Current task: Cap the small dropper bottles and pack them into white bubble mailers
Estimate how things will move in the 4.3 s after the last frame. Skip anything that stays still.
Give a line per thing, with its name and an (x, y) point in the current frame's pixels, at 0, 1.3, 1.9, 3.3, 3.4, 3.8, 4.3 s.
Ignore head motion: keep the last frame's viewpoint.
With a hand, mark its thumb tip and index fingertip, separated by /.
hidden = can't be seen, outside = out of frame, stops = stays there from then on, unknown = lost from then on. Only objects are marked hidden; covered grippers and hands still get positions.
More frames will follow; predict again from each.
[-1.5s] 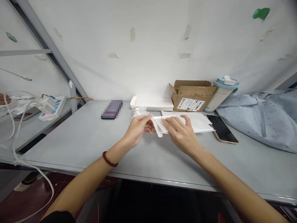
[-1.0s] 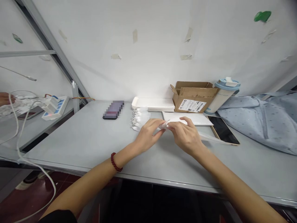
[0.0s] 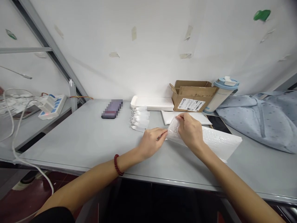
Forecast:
white bubble mailer: (206, 141) (188, 138) (186, 135) (191, 135) (191, 135) (193, 135) (191, 137)
left hand: (167, 133)/(170, 133) (169, 137)/(165, 143) (167, 134)/(162, 140) (172, 137)/(166, 142) (172, 137)/(166, 141) (167, 135)/(166, 139) (152, 105)/(153, 105)
right hand: (179, 116)/(177, 120) (178, 125)/(176, 128) (178, 122)/(171, 116) (173, 120)/(170, 121) (174, 120)/(171, 122) (176, 122)/(175, 124) (178, 119)/(178, 122)

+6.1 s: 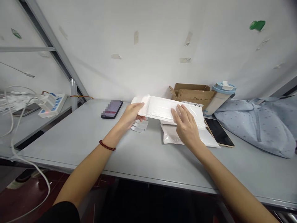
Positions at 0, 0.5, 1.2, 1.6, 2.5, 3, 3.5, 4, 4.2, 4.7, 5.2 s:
white bubble mailer: (169, 110) (183, 130) (188, 127) (187, 127) (187, 127) (187, 126) (185, 126) (187, 126) (187, 126) (184, 128) (186, 126)
small translucent dropper bottle: hidden hidden hidden (139, 110) (141, 110) (143, 108) (153, 111) hidden hidden hidden hidden
small translucent dropper bottle: hidden hidden hidden hidden hidden hidden hidden (139, 111) (144, 111) (160, 120) hidden
left hand: (145, 105)/(146, 108) (163, 122)/(161, 126) (130, 109)/(131, 109) (134, 110)/(134, 109) (136, 109)/(135, 108) (139, 107)/(137, 105) (149, 112)/(149, 111) (134, 107)/(134, 108) (140, 106)/(139, 106) (158, 122)/(162, 121) (132, 114)/(134, 114)
right hand: (181, 120)/(170, 109) (162, 137)/(165, 113) (173, 125)/(172, 114) (172, 125)/(170, 115) (171, 126)/(170, 115) (171, 126)/(170, 115) (170, 126)/(169, 115) (171, 125)/(171, 115) (171, 125)/(171, 115) (169, 127)/(168, 117) (171, 124)/(171, 115)

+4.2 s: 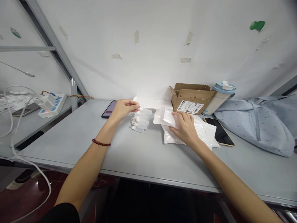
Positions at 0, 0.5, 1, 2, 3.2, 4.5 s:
white bubble mailer: (187, 126) (185, 128) (187, 126) (185, 127) (179, 122) (180, 121)
small translucent dropper bottle: (145, 111) (161, 120) hidden hidden hidden hidden
small translucent dropper bottle: hidden hidden (141, 113) (156, 115) hidden hidden
left hand: (141, 106)/(140, 106) (159, 121)/(163, 121) (133, 113)/(134, 113) (153, 114)/(152, 117) (162, 122)/(166, 121) (158, 113)/(154, 105)
right hand: (172, 125)/(171, 114) (169, 127)/(168, 117) (171, 124)/(171, 114) (169, 126)/(169, 116) (178, 125)/(166, 114) (174, 126)/(166, 115)

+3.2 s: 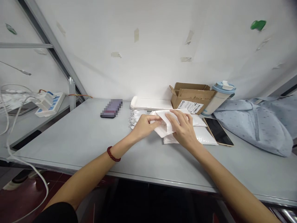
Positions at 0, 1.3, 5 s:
white bubble mailer: (179, 121) (180, 121) (186, 121)
left hand: (162, 122)/(166, 121) (158, 113)/(154, 105) unknown
right hand: (178, 124)/(166, 114) (174, 125)/(166, 114) (177, 124)/(175, 120)

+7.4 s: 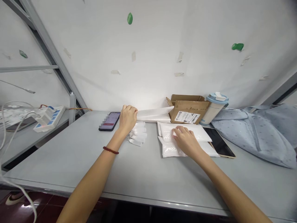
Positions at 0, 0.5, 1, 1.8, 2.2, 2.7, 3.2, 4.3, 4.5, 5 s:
white bubble mailer: (150, 113) (152, 114) (167, 123) (180, 137) (185, 138) stops
left hand: (136, 111)/(138, 114) (139, 112)/(141, 114) (155, 122)/(157, 125) (159, 130)/(160, 129) (155, 128)/(152, 132) (135, 133)/(135, 131) (135, 131)/(135, 130) (133, 135)/(132, 133) (132, 134)/(131, 134) (136, 129)/(133, 131)
right hand: (176, 135)/(174, 132) (176, 135)/(174, 132) (173, 131)/(171, 121) (168, 143)/(167, 122) (168, 142)/(167, 124) (169, 137)/(168, 126) stops

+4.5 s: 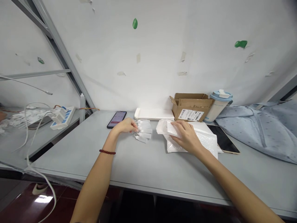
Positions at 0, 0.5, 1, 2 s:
small translucent dropper bottle: (144, 123) (147, 122) (159, 129) hidden
left hand: (138, 132)/(137, 131) (142, 126)/(139, 128) (158, 131)/(158, 133) (141, 135)/(140, 135)

